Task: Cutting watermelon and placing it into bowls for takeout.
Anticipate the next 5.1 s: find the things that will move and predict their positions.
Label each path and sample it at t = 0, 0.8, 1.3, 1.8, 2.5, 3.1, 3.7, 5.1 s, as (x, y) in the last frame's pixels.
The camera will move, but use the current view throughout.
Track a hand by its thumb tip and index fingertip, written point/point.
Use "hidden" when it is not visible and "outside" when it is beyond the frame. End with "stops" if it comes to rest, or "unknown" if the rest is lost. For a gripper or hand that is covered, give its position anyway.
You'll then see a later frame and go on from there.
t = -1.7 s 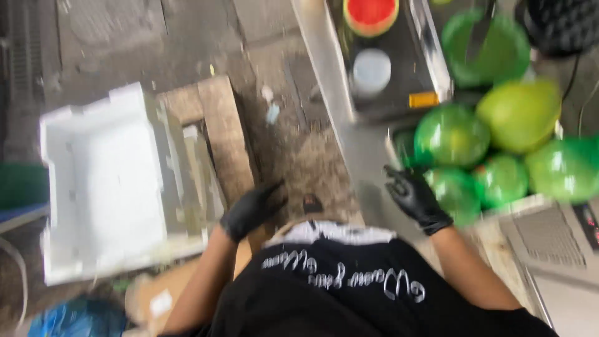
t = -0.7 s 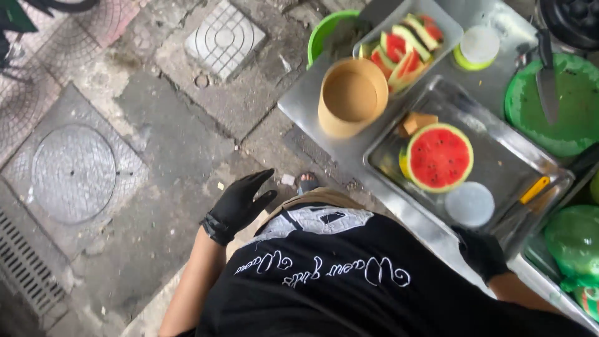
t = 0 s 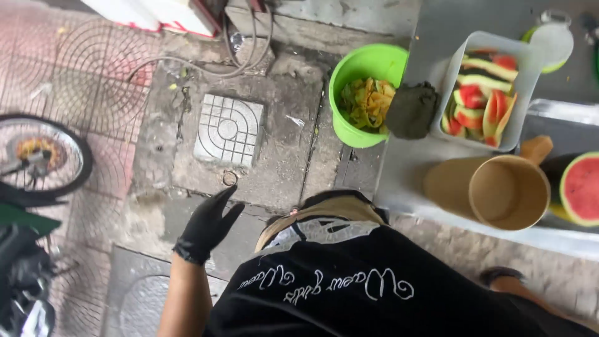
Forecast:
left hand: (243, 207)/(237, 185) outside outside outside outside outside outside outside
right hand: (463, 280)/(461, 271) (434, 19)/(452, 16) (392, 39)/(399, 65) (482, 9)/(478, 36) outside/(484, 3) (543, 1)/(523, 20) (534, 3)/(514, 22) (530, 13)/(506, 17)

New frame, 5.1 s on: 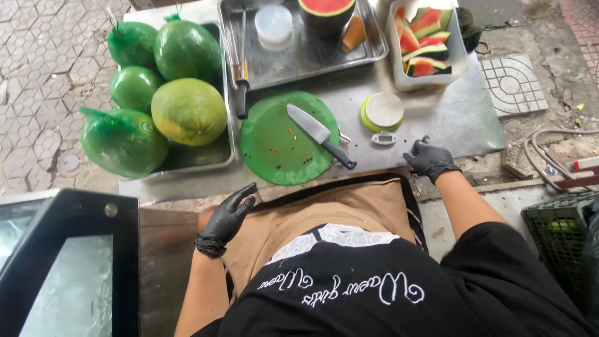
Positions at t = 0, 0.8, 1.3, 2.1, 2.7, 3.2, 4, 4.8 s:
watermelon half: (327, 13) (327, 13) (309, 29) (291, 106) (279, 121) (275, 142) (281, 125) (300, 125)
black-handled kitchen knife: (320, 135) (320, 135) (320, 135) (320, 135) (320, 135) (320, 135) (343, 123) (342, 118)
left hand: (253, 201)/(253, 187) (294, 35)/(296, 36) (285, 8)/(295, 13) (250, 107)/(260, 97) (270, 144)/(239, 124) (285, 169)/(243, 137) (284, 151)/(255, 105) (284, 151)/(250, 124)
right hand: (405, 154)/(417, 152) (367, 7)/outside (333, 19)/(340, 29) (334, 65)/(305, 72) (313, 83)/(287, 92) (293, 110)/(287, 106) (348, 137)/(346, 122) (350, 144)/(348, 133)

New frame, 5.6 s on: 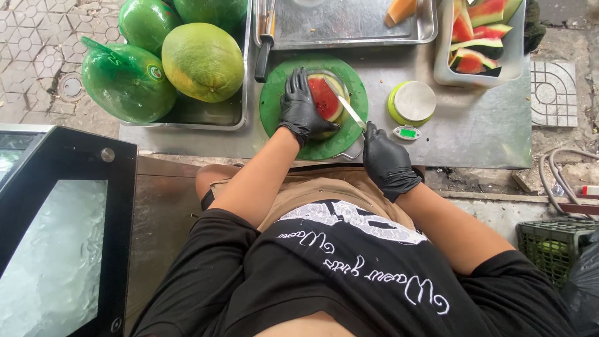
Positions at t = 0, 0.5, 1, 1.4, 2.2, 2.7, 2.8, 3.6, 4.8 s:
black-handled kitchen knife: (350, 110) (341, 100) (350, 111) (341, 100) (345, 101) (344, 94) (340, 88) (345, 104) (322, 74)
right hand: (370, 140)/(372, 126) (362, 130)/(363, 123) (356, 127)/(365, 123) (352, 121)/(362, 119) (356, 123)/(364, 120) (355, 114)/(361, 116) (353, 108)/(358, 112) (352, 123)/(359, 127) (344, 100)/(350, 107)

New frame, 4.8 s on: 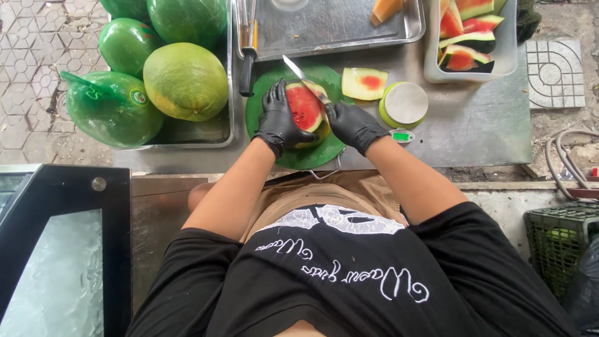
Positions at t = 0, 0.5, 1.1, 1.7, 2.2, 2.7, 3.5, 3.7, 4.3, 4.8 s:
watermelon half: (302, 112) (307, 105) (305, 110) (299, 112) (298, 111) (299, 108) (301, 115) (301, 115) (299, 125) (299, 123)
black-handled kitchen knife: (308, 82) (320, 85) (337, 107) (322, 109) (301, 86) (318, 92) (344, 118) (336, 111) (341, 115) (321, 112)
narrow watermelon rind slice: hidden (321, 84) (335, 75) (360, 75) stops
long red-fleshed watermelon rind slice: hidden hidden hidden hidden hidden (313, 87) (340, 75) (340, 80) stops
left hand: (317, 136)/(283, 80) (317, 135)/(283, 78) (312, 137)/(284, 76) (311, 138)/(273, 79) (312, 141)/(275, 81) (312, 141)/(276, 81) (301, 144)/(281, 79) (302, 144)/(282, 78) (292, 151)/(294, 81) (307, 151)/(277, 88)
right hand: (331, 109)/(339, 115) (337, 105)/(342, 122) (351, 121)/(352, 141) (346, 134)/(356, 136) (326, 108)/(337, 116) (334, 107)/(345, 128) (359, 139)/(357, 157) (352, 133)/(354, 149) (355, 138)/(361, 149) (342, 134)/(355, 141)

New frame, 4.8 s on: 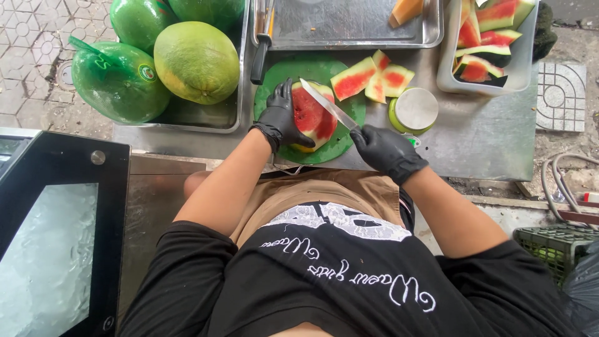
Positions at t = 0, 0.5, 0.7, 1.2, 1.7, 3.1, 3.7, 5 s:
watermelon half: (310, 114) (312, 110) (312, 109) (315, 113) (324, 98) stops
black-handled kitchen knife: (331, 107) (323, 94) (325, 87) (355, 122) (396, 169) (491, 94) (471, 133) (450, 110)
narrow watermelon rind slice: (377, 78) (377, 78) (377, 78) (377, 78) (377, 78) hidden (404, 58) (436, 58)
long red-fleshed watermelon rind slice: (353, 79) (353, 79) (353, 79) (353, 79) (349, 74) (477, 62) (470, 48) (470, 48)
small watermelon rind slice: hidden hidden (326, 85) (362, 103) (368, 121) (502, 44) (486, 5) (486, 5)
left hand: (312, 145)/(288, 77) (312, 146)/(288, 78) (312, 146)/(287, 78) (310, 135)/(290, 74) (365, 99)/(346, 49) (473, 67)/(474, 21) (410, 82)/(371, 51) (406, 66)/(399, 74)
right hand: (351, 130)/(362, 140) (342, 112)/(351, 125) (342, 105)/(349, 127) (371, 136)/(373, 157) (416, 187)/(411, 206) (500, 91)/(479, 104) (476, 159)/(460, 174) (426, 143)/(443, 136)

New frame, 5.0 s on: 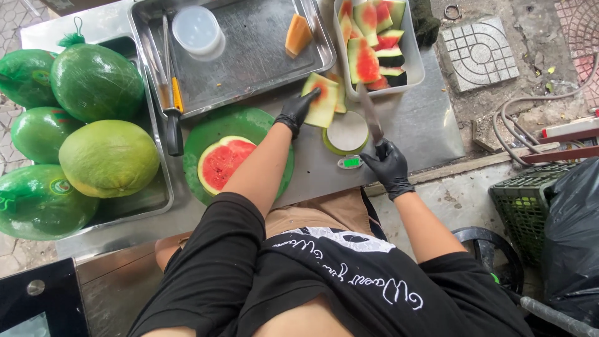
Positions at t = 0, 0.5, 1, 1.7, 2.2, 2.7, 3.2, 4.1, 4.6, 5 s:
watermelon half: (226, 166) (226, 166) (226, 166) (226, 166) (226, 166) (226, 166) (224, 185) (211, 197) (225, 181) (230, 170)
black-handled kitchen knife: (372, 120) (391, 113) (360, 85) (319, 90) (397, 111) (361, 135) (275, 145) (221, 96) (276, 94) (272, 101)
wide watermelon rind slice: (320, 99) (339, 98) (339, 101) (327, 111) (388, 48) (401, 58) stops
narrow watermelon rind slice: (337, 91) (337, 91) (337, 91) (330, 80) (359, 22) (361, 33) stops
left hand: (319, 92)/(319, 98) (343, 90)/(342, 88) (335, 91)/(340, 95) (322, 101)/(329, 104) (372, 46)/(380, 34) (266, 141)/(249, 114) (249, 189)/(190, 163) (242, 202)/(201, 175) (237, 191)/(213, 136) (228, 193)/(217, 134)
right hand: (362, 156)/(376, 144) (368, 141)/(373, 135) (355, 114)/(356, 116) (332, 126)/(336, 118) (386, 151)/(391, 132) (359, 165)/(363, 144) (296, 170)/(291, 157) (237, 124)/(241, 126) (277, 129)/(278, 136) (274, 125)/(273, 131)

